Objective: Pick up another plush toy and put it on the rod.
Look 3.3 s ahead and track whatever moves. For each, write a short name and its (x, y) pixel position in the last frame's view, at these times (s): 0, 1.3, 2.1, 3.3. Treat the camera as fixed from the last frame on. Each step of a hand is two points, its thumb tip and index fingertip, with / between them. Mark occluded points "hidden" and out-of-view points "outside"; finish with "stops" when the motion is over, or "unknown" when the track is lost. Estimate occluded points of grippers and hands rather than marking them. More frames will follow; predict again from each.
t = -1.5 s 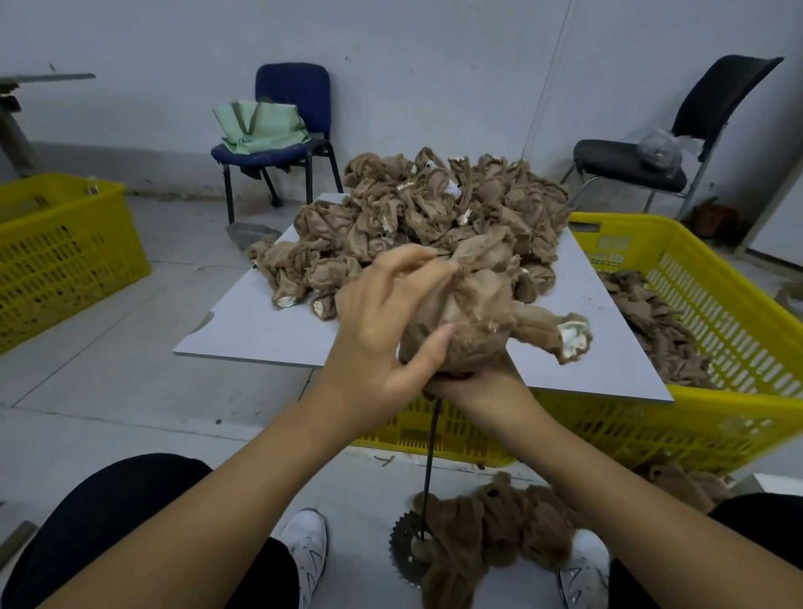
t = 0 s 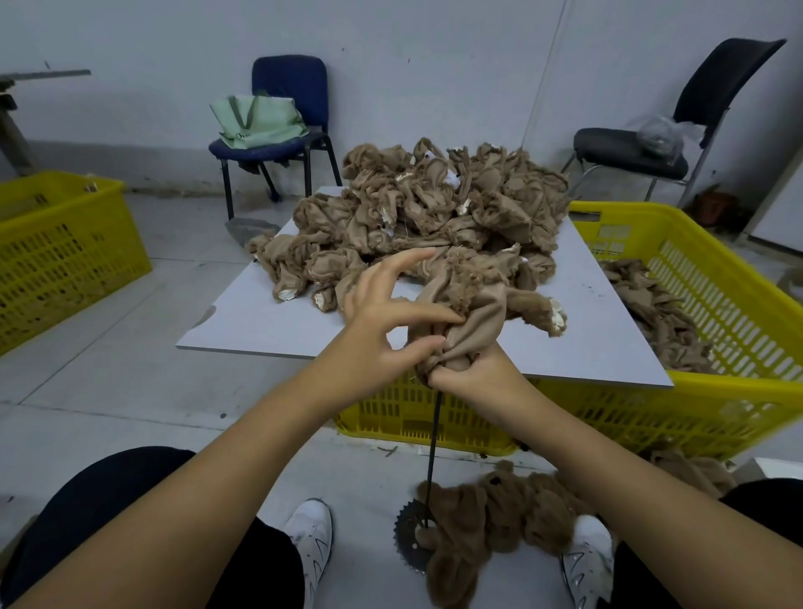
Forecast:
brown plush toy skin: (474, 305) (464, 308) (449, 330) (420, 352)
left hand: (448, 336)/(463, 320) (447, 355)/(434, 339) (455, 362)/(447, 352) (465, 360)/(460, 350)
right hand: (420, 372)/(427, 338) (444, 364)/(434, 324) (445, 335)/(426, 337) (402, 341)/(411, 326)

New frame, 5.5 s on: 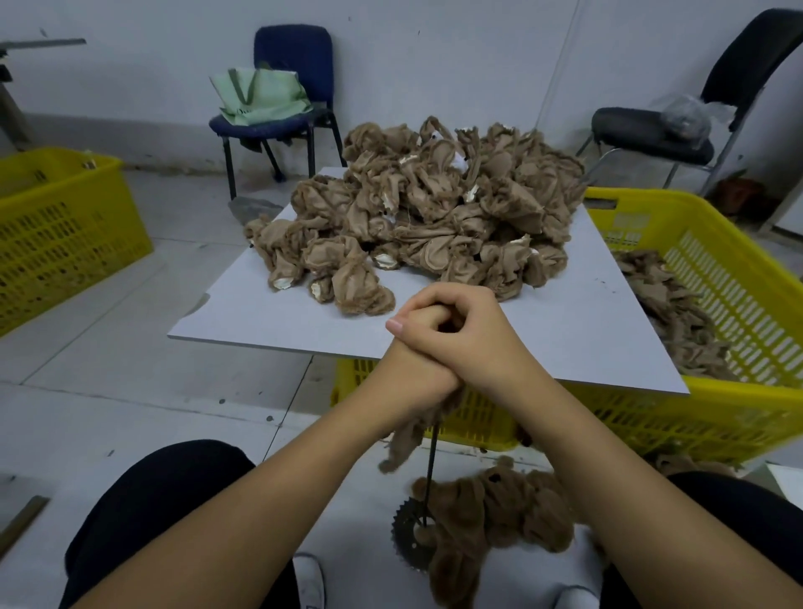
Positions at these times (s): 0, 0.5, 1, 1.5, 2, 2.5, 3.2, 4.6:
brown plush toy skin: (430, 383) (448, 370) (450, 380) (449, 384) (462, 404) (456, 399) (433, 378) (432, 273)
right hand: (390, 321)/(398, 318) (399, 350)/(415, 345) (409, 360)/(413, 350) (466, 354)/(448, 362) (473, 368)/(465, 379) (458, 355)/(458, 363) (444, 334)/(453, 317) (427, 334)/(435, 354)

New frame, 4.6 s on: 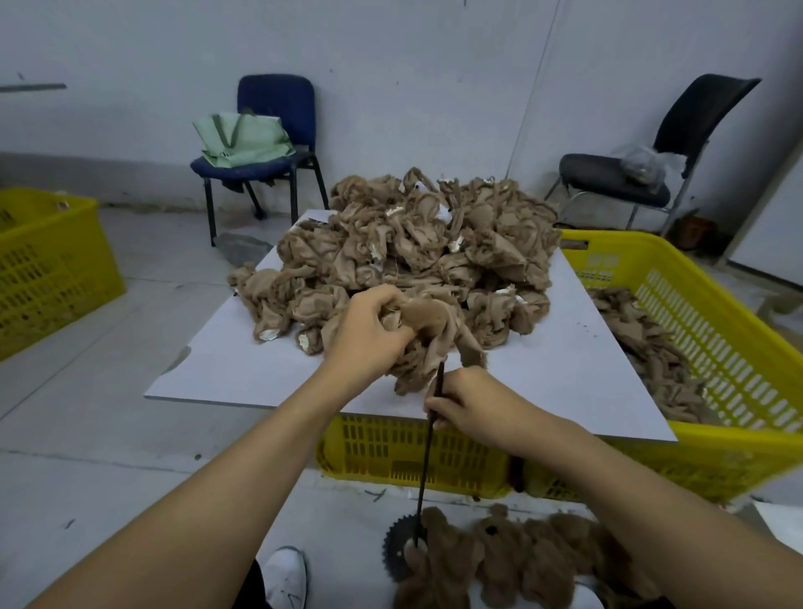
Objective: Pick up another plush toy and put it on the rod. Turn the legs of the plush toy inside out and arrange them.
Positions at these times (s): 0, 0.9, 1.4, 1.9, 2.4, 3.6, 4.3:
brown plush toy skin: (427, 334) (445, 316) (443, 308) (420, 289) (436, 295) (427, 295) (425, 309)
left hand: (409, 322)/(406, 319) (442, 312)/(432, 311) (414, 301)/(397, 299) (353, 284)/(383, 263) (413, 274)/(412, 308) (432, 340)/(444, 325) (420, 332)/(418, 334)
right hand: (422, 395)/(431, 415) (460, 309)/(455, 290) (448, 311)/(445, 293) (446, 283)/(440, 295) (424, 307)/(409, 300) (449, 294)/(427, 303) (436, 297)/(421, 290)

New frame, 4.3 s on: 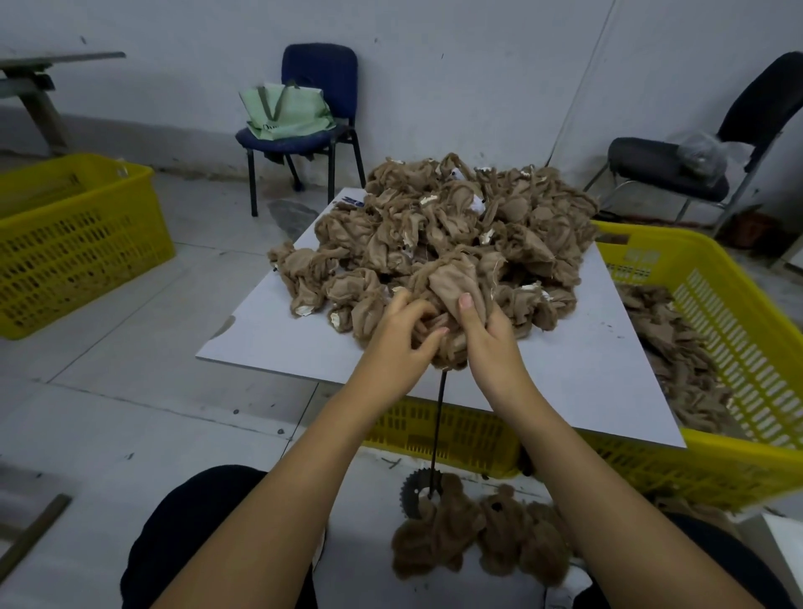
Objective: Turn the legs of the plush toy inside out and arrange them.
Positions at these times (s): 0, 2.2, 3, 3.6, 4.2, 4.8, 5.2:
brown plush toy skin: (449, 304) (443, 383) (436, 287) (463, 306) (489, 293) (446, 285) (478, 296)
left hand: (443, 324)/(440, 326) (443, 398)/(436, 372) (433, 256)/(438, 263) (463, 272)/(459, 285) (481, 294)/(486, 282) (456, 283)/(425, 294) (464, 301)/(464, 304)
right hand: (460, 294)/(447, 285) (412, 363)/(418, 360) (456, 286)/(456, 271) (460, 293)/(458, 266) (491, 264)/(510, 270) (454, 290)/(457, 289) (472, 285)/(471, 269)

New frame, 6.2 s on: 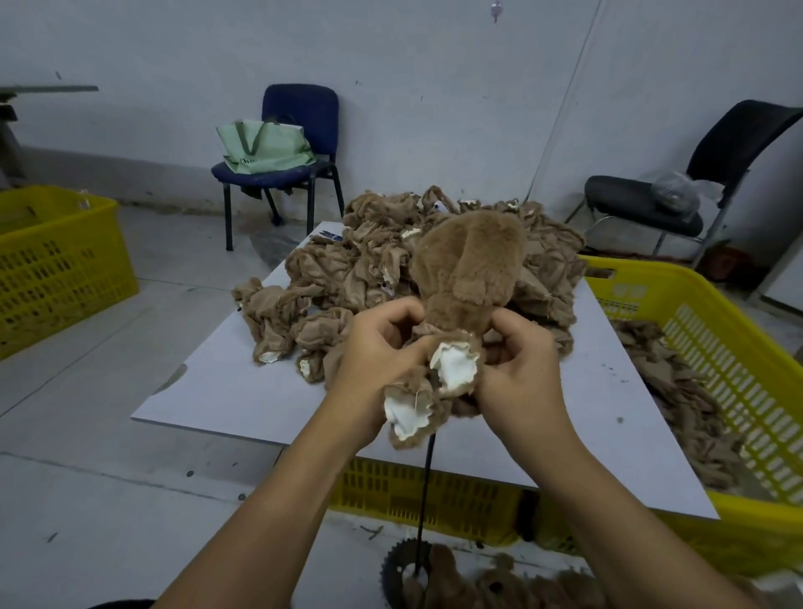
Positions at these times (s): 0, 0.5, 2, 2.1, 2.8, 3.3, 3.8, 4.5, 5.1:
brown plush toy skin: (454, 320) (450, 309) (454, 293) (453, 291) (490, 288) (499, 273) (510, 276) (494, 280) (475, 287)
left hand: (444, 334)/(426, 345) (452, 339)/(434, 344) (429, 351)/(415, 339) (418, 340)/(407, 335) (455, 326)/(446, 335) (441, 321)/(427, 329) (458, 322)/(444, 334) (444, 329)/(423, 344) (456, 331)/(433, 342)
right hand: (446, 345)/(464, 352) (458, 337)/(454, 329) (442, 349)/(433, 317) (452, 350)/(437, 318) (460, 324)/(466, 323) (466, 322)/(452, 299) (462, 328)/(459, 318) (463, 317)/(451, 320) (480, 312)/(492, 311)

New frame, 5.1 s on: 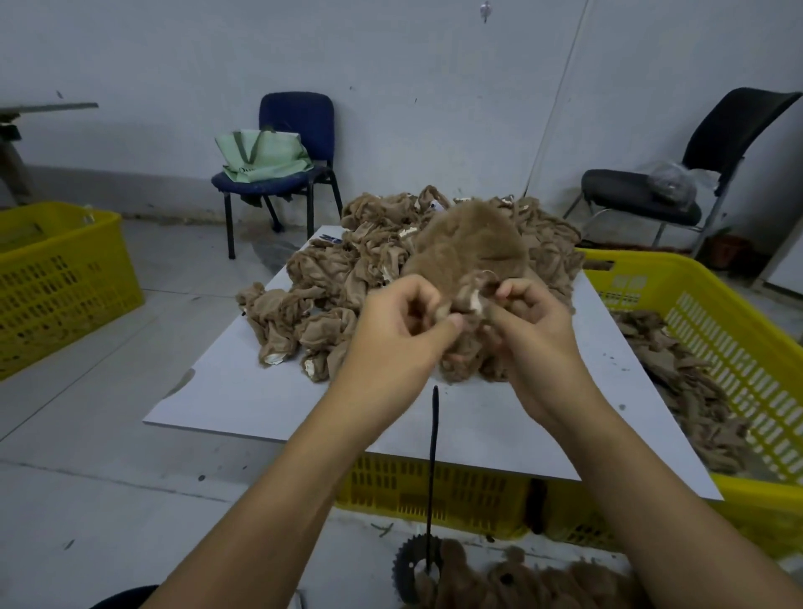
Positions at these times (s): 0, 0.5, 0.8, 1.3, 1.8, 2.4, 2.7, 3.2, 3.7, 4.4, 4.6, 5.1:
brown plush toy skin: (470, 279) (464, 303) (464, 309) (474, 320) (482, 347) (468, 380) (461, 383) (454, 370) (444, 376) (428, 376) (430, 380) (436, 388)
left hand: (454, 321)/(431, 332) (429, 321)/(401, 350) (402, 343)/(405, 347) (388, 359)/(403, 346) (409, 370)/(414, 382) (427, 451)/(443, 456) (430, 448)/(459, 439) (440, 387)/(414, 387) (437, 424)/(423, 443) (435, 402)/(424, 429) (441, 387)/(414, 426) (431, 394)/(412, 409)
right hand: (477, 303)/(488, 301) (434, 310)/(427, 296) (417, 319)/(443, 286) (450, 345)/(456, 319) (465, 370)/(468, 348) (469, 415)/(447, 397) (443, 373)/(442, 391) (449, 388)/(449, 406) (446, 396)/(437, 410) (447, 383)/(451, 398) (449, 385)/(434, 401) (452, 380)/(432, 398)

